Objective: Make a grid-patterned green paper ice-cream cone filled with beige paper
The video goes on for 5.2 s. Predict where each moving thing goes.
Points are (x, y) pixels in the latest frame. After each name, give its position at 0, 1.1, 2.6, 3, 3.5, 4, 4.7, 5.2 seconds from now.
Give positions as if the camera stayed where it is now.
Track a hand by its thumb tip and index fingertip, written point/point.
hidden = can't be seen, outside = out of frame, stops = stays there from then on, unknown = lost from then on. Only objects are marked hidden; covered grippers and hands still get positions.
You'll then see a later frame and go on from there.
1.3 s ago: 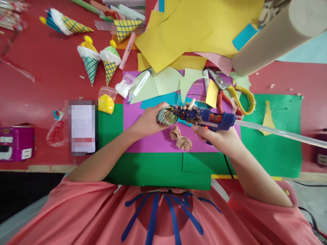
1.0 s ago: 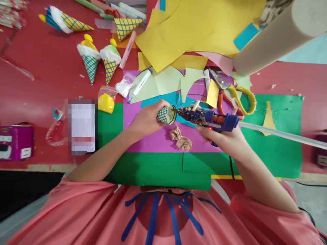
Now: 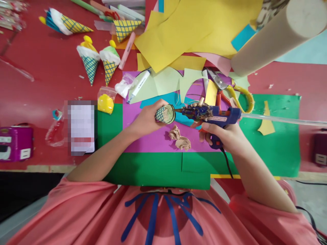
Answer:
green grid-patterned paper cone: (164, 114) (162, 106) (163, 113) stops
blue hot glue gun: (213, 117) (266, 133) stops
crumpled beige paper wad: (174, 133) (174, 133) (169, 114) (169, 113) (167, 109) (166, 110) (165, 109) hidden
crumpled beige paper wad: (183, 143) (183, 143) (183, 143) (183, 143) (183, 143) (183, 143) (185, 116) (169, 110)
left hand: (167, 120)/(168, 111) (166, 114)/(162, 106) (168, 119)/(167, 110) (169, 118)/(167, 110) (165, 114)/(163, 110) (166, 116)/(164, 110) (170, 117)/(165, 106) (168, 117)/(164, 104)
right hand: (199, 123)/(198, 126) (257, 144)/(241, 133) (173, 118)/(170, 117) (171, 114)/(170, 115) (169, 125)/(161, 116) (180, 124)/(169, 118) (188, 123)/(188, 122) (172, 118)/(169, 116)

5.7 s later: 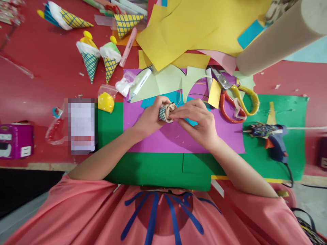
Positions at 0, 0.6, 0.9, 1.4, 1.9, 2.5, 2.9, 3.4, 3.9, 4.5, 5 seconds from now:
crumpled beige paper wad: (171, 112) (169, 115) (168, 112) (168, 107) (170, 108) (169, 105) (173, 106) (167, 108) hidden hidden hidden
left hand: (170, 118)/(167, 105) (168, 117)/(167, 113) (167, 117)/(167, 112) (168, 120)/(167, 98) (163, 116)/(164, 102) (167, 117)/(167, 93) (169, 116)/(170, 100) (166, 116)/(168, 103) (164, 118)/(169, 99) (165, 118)/(168, 100) (168, 118)/(168, 104)
right hand: (176, 118)/(169, 119) (170, 120)/(165, 119) (170, 119)/(165, 120) (175, 121)/(164, 112) (167, 122)/(166, 118) (169, 117)/(168, 118) (175, 117)/(173, 116) (173, 127)/(164, 113) (172, 126)/(162, 114) (171, 127)/(162, 115) (175, 125)/(164, 110)

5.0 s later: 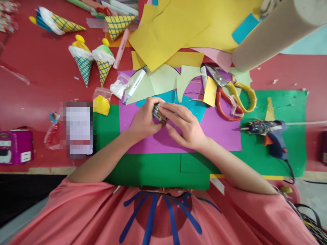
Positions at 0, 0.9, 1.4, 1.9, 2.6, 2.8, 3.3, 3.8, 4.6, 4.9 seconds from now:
green grid-patterned paper cone: (158, 112) (163, 110) (161, 114) (163, 124) (162, 124) (162, 125) (164, 129) (167, 116) (165, 124) (165, 121)
crumpled beige paper wad: hidden hidden (164, 112) (167, 124) (163, 124) (163, 126) (166, 131) (167, 115) (165, 124) (166, 119)
left hand: (163, 119)/(162, 104) (167, 120)/(167, 100) (166, 122)/(165, 105) (169, 125)/(166, 119) (171, 124)/(165, 119) (171, 125)/(167, 120) (172, 128)/(168, 122) (171, 125)/(174, 108) (173, 129)/(171, 118) (170, 127)/(171, 115)
right hand: (169, 126)/(158, 111) (168, 120)/(161, 115) (167, 121)/(165, 120) (164, 127)/(168, 108) (166, 121)/(162, 112) (163, 123)/(162, 112) (162, 122)/(162, 111) (168, 112)/(172, 104) (164, 118)/(167, 106) (161, 123)/(168, 104)

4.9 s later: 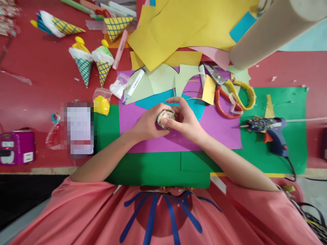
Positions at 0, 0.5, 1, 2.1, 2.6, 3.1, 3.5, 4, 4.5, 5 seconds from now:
crumpled beige paper wad: (165, 118) (163, 121) (164, 123) (162, 123) (163, 123) (165, 122) (163, 118) (162, 118) (166, 125) (164, 120)
left hand: (169, 126)/(171, 114) (170, 126)/(168, 117) (172, 126)/(168, 117) (173, 124)/(168, 121) (167, 122)/(166, 119) (171, 122)/(167, 117) (173, 121)/(164, 112) (177, 122)/(165, 110) (172, 121)/(170, 114) (168, 119)/(166, 112)
right hand: (160, 121)/(167, 103) (157, 124)/(161, 110) (160, 119)/(161, 109) (159, 127)/(162, 106) (161, 126)/(160, 109) (159, 124)/(161, 108) (166, 111)/(163, 107) (167, 110)/(165, 107) (166, 116)/(165, 111) (166, 115)/(169, 111)

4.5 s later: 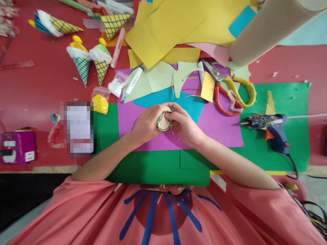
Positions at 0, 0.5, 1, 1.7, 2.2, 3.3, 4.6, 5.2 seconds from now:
green grid-patterned paper cone: (165, 121) (162, 117) (162, 120) (157, 108) (158, 112) (166, 99) (157, 109) (160, 108)
crumpled beige paper wad: (164, 122) (162, 117) (161, 120) (158, 105) (159, 108) hidden (156, 108) (161, 107)
left hand: (170, 119)/(169, 111) (167, 116)/(165, 110) (168, 121)/(165, 114) (160, 114)/(159, 104) (160, 116)/(159, 110) (164, 111)/(165, 90) (158, 110)/(157, 103) (159, 114)/(158, 98)
right hand: (164, 113)/(163, 108) (164, 112)/(167, 108) (158, 118)/(165, 110) (161, 123)/(156, 116) (161, 121)/(157, 121) (176, 99)/(177, 102) (169, 119)/(157, 112) (253, 137)/(279, 127)

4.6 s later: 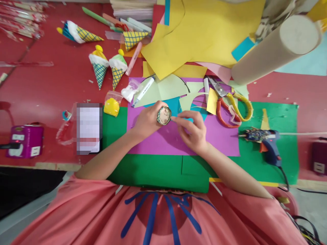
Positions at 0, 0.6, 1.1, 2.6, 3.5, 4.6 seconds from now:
green grid-patterned paper cone: (163, 116) (165, 114) (167, 116) (150, 88) stops
blue hot glue gun: (267, 142) (266, 141) hidden (280, 120) stops
crumpled beige paper wad: (164, 115) (168, 114) (170, 116) hidden (159, 99) hidden
golden yellow paper strip: (184, 71) (184, 71) (184, 71) (175, 61) (203, 132) (189, 134)
pale green rounded paper sheet: (162, 89) (162, 89) (162, 89) (137, 65) (144, 74) (144, 74)
left hand: (165, 117)/(166, 110) (165, 120)/(166, 106) (167, 122)/(170, 110) (151, 95)/(139, 74) (151, 109)/(160, 90) (169, 136)/(180, 129)
right hand: (177, 126)/(168, 120) (250, 149)/(273, 141) unknown

